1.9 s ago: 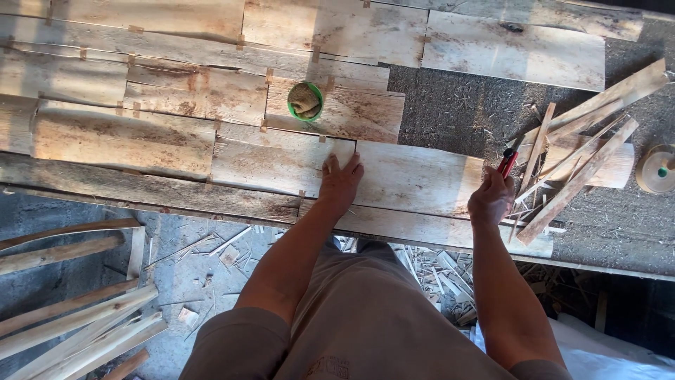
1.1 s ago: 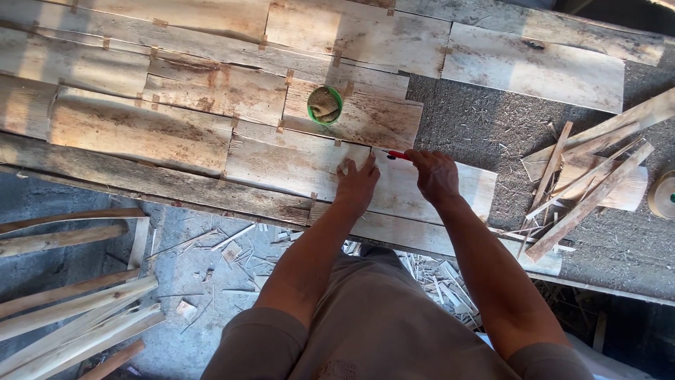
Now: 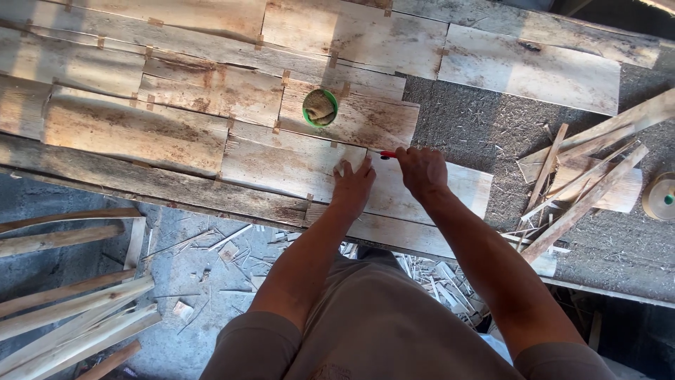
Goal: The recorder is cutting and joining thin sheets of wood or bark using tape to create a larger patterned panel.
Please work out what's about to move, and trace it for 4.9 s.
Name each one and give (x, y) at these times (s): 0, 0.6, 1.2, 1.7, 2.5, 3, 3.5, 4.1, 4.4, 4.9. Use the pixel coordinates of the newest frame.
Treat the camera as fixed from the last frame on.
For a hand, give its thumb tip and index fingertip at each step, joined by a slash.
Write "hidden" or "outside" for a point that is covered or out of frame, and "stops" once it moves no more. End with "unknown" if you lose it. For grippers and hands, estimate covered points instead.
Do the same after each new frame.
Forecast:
red utility knife: (388, 154) (408, 151) (541, 110) (500, 142) (486, 136) (482, 148) (477, 162) (471, 192) (468, 206) (466, 223)
pale rectangular veneer sheet: (427, 192) (431, 191) (470, 153) (437, 178) (439, 170) stops
left hand: (366, 186)/(371, 170) (364, 202)/(351, 172) (419, 137)/(421, 141) (420, 128)/(409, 123) (431, 236)/(448, 199) (431, 234)/(449, 199) (428, 235)/(447, 200) stops
right hand: (407, 163)/(401, 158) (431, 159)/(418, 151) (551, 128)/(556, 98) (501, 153)/(503, 135) (484, 154)/(488, 135) (480, 169)/(483, 151) (476, 186)/(479, 166) (469, 218)/(474, 196) (466, 232)/(471, 210) (464, 251)/(469, 225)

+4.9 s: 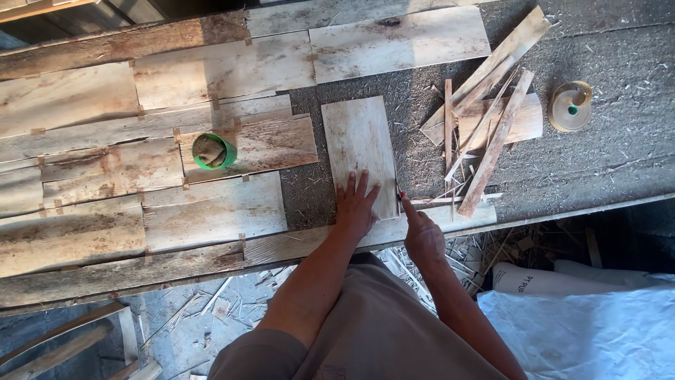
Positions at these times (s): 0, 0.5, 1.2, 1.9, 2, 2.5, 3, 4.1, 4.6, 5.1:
red utility knife: (402, 196) (404, 215) (427, 177) (431, 160) (426, 168) (410, 182) (414, 188) (376, 229) stops
pale rectangular veneer sheet: (360, 158) (362, 160) (361, 156) (362, 157) (362, 156) (363, 159) (362, 155) (344, 143) stops
left hand: (375, 222)/(378, 184) (374, 224)/(378, 185) (378, 211)/(393, 192) (380, 207)/(395, 191) (378, 206)/(391, 189) (373, 219)/(363, 185) (347, 208)/(338, 217) (348, 192)/(352, 204) stops
right hand: (411, 223)/(405, 197) (414, 242)/(410, 215) (422, 203)/(419, 188) (429, 187)/(422, 175) (415, 189)/(415, 184) (401, 204)/(404, 201) (397, 198)/(404, 197) (404, 252)/(388, 228) (406, 254)/(390, 229) (400, 252)/(389, 227)

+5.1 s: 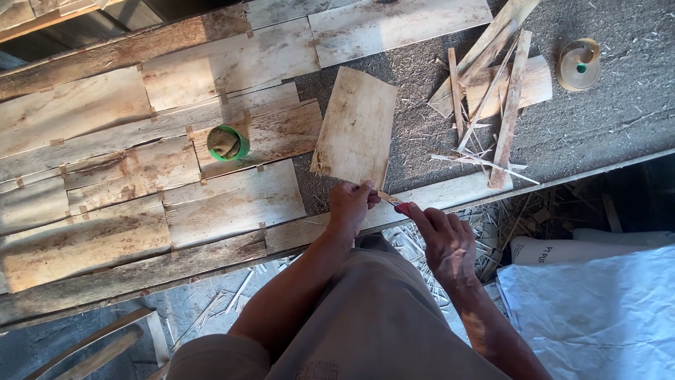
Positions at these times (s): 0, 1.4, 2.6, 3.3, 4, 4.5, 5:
red utility knife: (402, 208) (475, 165) (458, 162) (470, 137) (414, 150) (446, 130) (453, 133)
pale rectangular veneer sheet: (355, 127) (337, 118) (323, 114) (360, 104) (343, 108) (360, 123) (361, 168)
thin wood sliver: hidden hidden (399, 135) (429, 156) (393, 181) (427, 130) (427, 130)
left hand: (369, 182)/(373, 190) (352, 185)/(360, 190) (340, 188)/(349, 195) (367, 197)/(374, 205) (366, 190)/(375, 194) (348, 197)/(351, 203) (322, 215)/(324, 220)
right hand: (425, 229)/(412, 204) (502, 177)/(484, 158) (487, 175)/(469, 157) (465, 139)/(472, 135) (397, 165)/(400, 164) (446, 141)/(437, 138) (446, 153)/(464, 134)

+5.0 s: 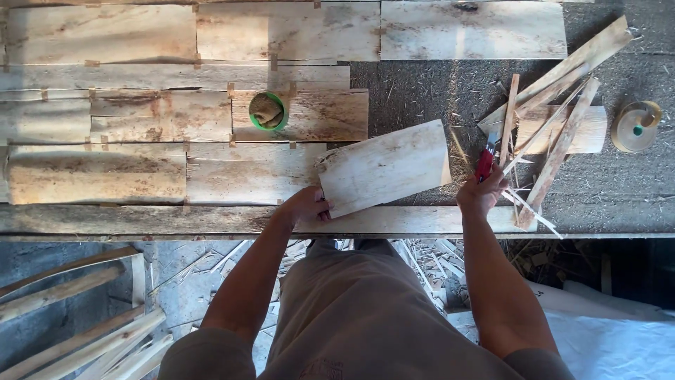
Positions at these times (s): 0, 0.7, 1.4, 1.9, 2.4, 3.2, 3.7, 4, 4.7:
pale rectangular veneer sheet: (384, 169) (401, 171) (400, 171) (399, 172) (397, 172) stops
left hand: (333, 205)/(332, 210) (312, 181)/(313, 176) (321, 190)/(329, 172) (321, 191)/(330, 174) (335, 204)/(329, 173) (333, 199)/(330, 171) (330, 198)/(329, 173) (327, 196)/(329, 176) (322, 191)/(331, 161)
right hand: (473, 178)/(497, 164) (458, 172)/(453, 171) (456, 174)/(457, 176) (449, 180)/(463, 169) (446, 182)/(460, 171) (445, 180)/(460, 168) (440, 183)/(458, 169) (438, 184)/(458, 169) (433, 183)/(459, 168)

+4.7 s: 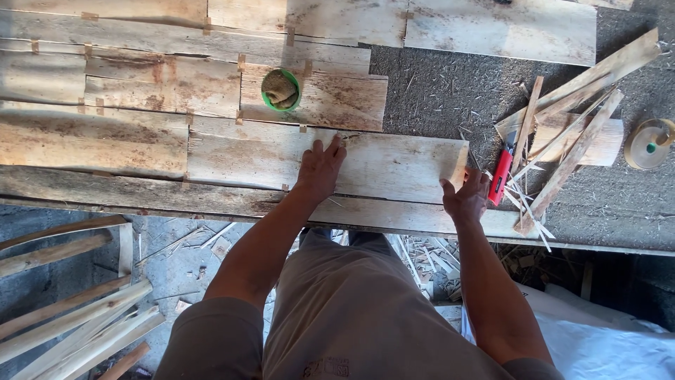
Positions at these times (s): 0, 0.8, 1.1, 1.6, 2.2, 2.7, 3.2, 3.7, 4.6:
left hand: (329, 183)/(341, 152) (330, 185)/(340, 148) (333, 185)/(342, 145) (332, 187)/(340, 148) (330, 183)/(338, 146) (327, 183)/(326, 152) (326, 210)/(321, 194) (343, 207)/(338, 193) (337, 216)/(329, 202)
right hand: (442, 183)/(469, 171) (442, 184)/(467, 172) (442, 184)/(468, 171) (441, 184)/(468, 169) (442, 190)/(471, 164) (452, 195)/(475, 178) (545, 195)/(557, 191) (612, 164)/(648, 158) (610, 149)/(659, 141)

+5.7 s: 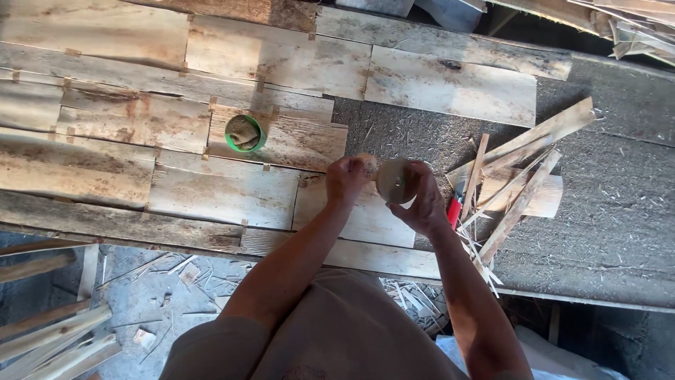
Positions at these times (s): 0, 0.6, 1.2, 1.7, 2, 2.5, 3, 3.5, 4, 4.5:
red utility knife: (455, 209) (455, 209) (455, 209) (466, 197) (438, 200) (383, 225) (381, 227) (375, 226) (437, 215) (446, 210)
roll of brown tape: (397, 180) (415, 152) (422, 144) stops
left hand: (365, 164)/(365, 166) (343, 179)/(343, 176) (337, 169)/(351, 178) (354, 200)/(360, 188) (360, 206)/(367, 195) (363, 217)/(372, 202) (363, 217)/(372, 203) (361, 217)/(371, 204) (349, 220)/(340, 197) (325, 227)/(324, 223)
right hand: (391, 206)/(411, 165) (401, 171)/(427, 138) (439, 172)/(454, 164) (455, 204)/(469, 202) (439, 212)/(437, 202) (392, 235)/(387, 222) (391, 234)/(383, 221) (388, 235)/(377, 223) (441, 221)/(443, 218) (448, 210)/(456, 203)

